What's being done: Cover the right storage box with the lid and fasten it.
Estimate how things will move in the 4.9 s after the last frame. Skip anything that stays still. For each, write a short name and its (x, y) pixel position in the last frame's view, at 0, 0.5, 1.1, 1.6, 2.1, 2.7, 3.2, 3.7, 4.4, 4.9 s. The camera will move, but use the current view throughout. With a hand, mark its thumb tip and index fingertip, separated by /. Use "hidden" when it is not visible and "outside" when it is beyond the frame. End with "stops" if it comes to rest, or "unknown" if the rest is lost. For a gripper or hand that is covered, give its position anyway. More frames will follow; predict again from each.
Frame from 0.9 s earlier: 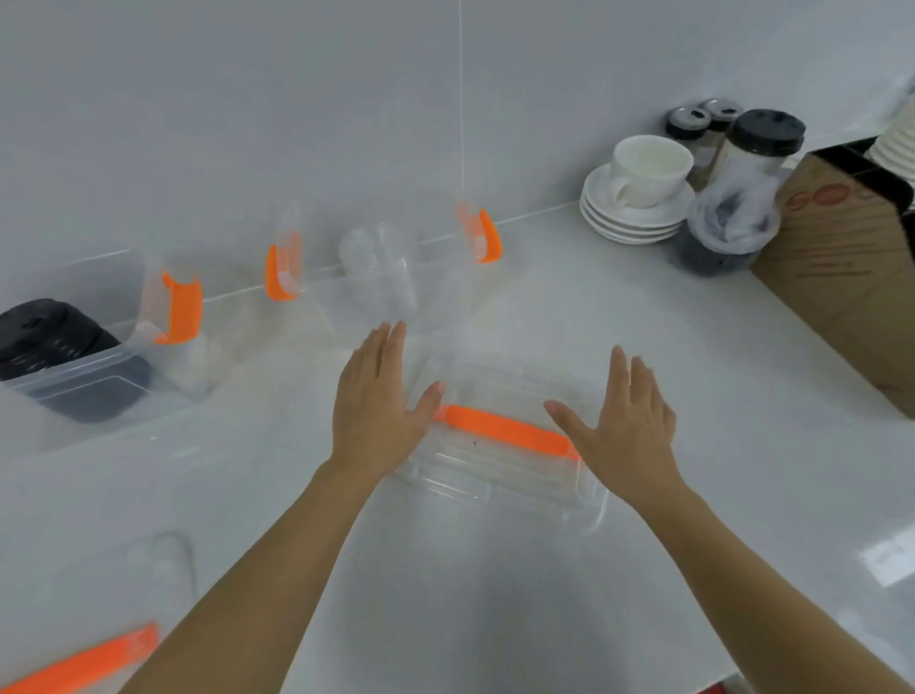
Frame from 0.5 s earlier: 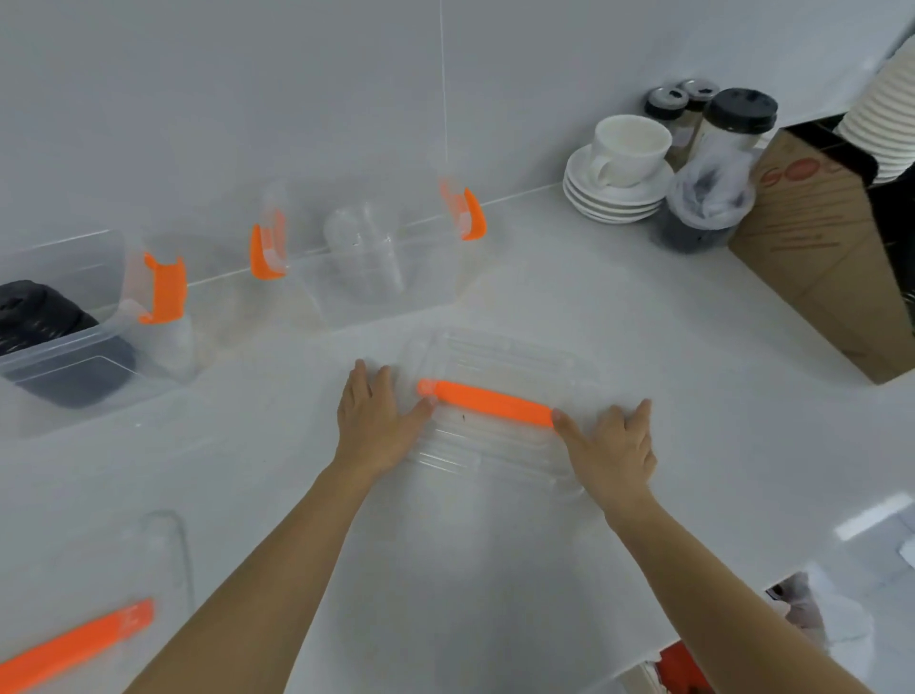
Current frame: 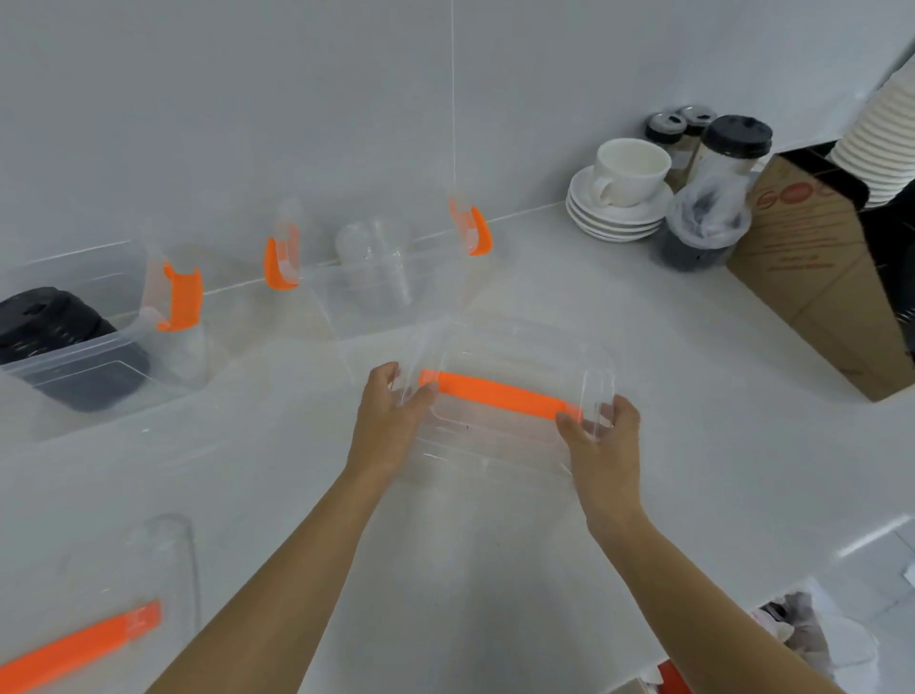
clear lid with orange handle: (502, 398) (460, 272) (353, 148) (362, 201) (376, 220) stops
left hand: (434, 375)/(401, 357) (366, 256)/(338, 251) (233, 164)/(230, 184) (261, 219)/(258, 230) (286, 228)/(292, 245) (288, 228)/(262, 264) (288, 234)/(276, 247) (285, 233)/(277, 247) (220, 180)/(157, 138) outside
right hand: (563, 409)/(602, 392) (556, 273)/(581, 250) (464, 140)/(474, 120) (460, 191)/(444, 194) (457, 194)/(457, 191) (453, 201)/(487, 227) (456, 206)/(470, 217) (456, 203)/(465, 220) (343, 169)/(377, 99) (152, 286)/(175, 145)

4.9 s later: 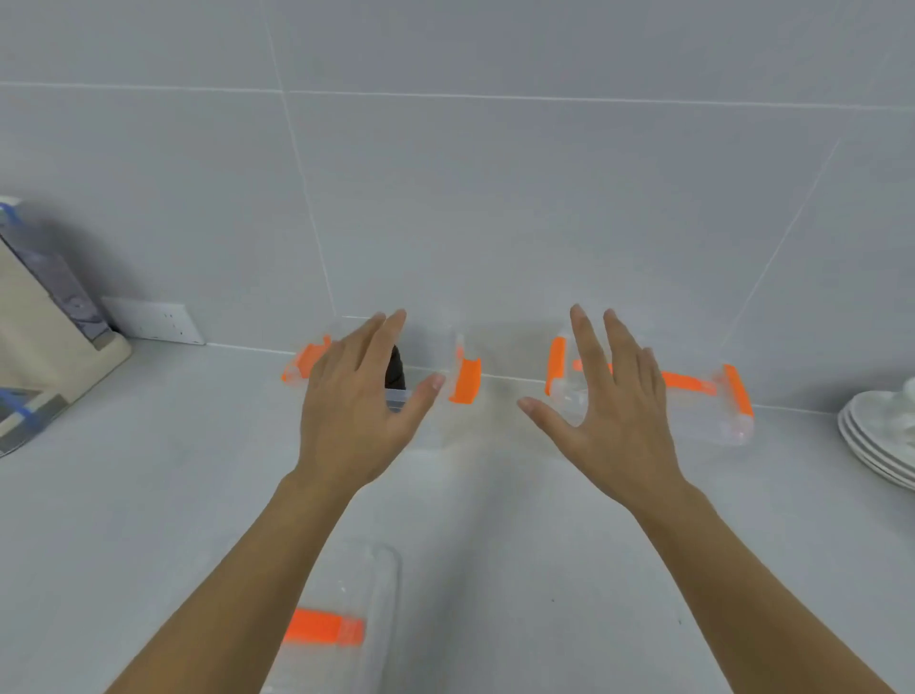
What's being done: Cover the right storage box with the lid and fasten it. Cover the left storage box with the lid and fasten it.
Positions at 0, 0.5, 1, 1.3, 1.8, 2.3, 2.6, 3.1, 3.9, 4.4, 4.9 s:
clear lid with orange handle: (303, 625) (303, 625) (303, 625) (264, 635) (262, 565) (285, 378) (335, 319) (364, 330) (377, 345) stops
left hand: (435, 373)/(398, 317) (256, 479)/(252, 410) (244, 570)/(215, 513) (250, 582)/(217, 538) (207, 505)/(203, 478) (241, 362)/(203, 353) (281, 306)/(281, 287) (318, 312)/(318, 318) (332, 339)/(323, 340) (317, 339)/(304, 355) (313, 338)/(300, 352)
right hand: (523, 393)/(577, 305) (351, 498)/(419, 410) (340, 596)/(419, 546) (307, 626)/(390, 573) (339, 562)/(392, 522) (392, 396)/(419, 372) (417, 337)/(434, 348) (433, 343)/(443, 346) (432, 361)/(452, 359) (435, 358)/(466, 369) (439, 357)/(457, 371)

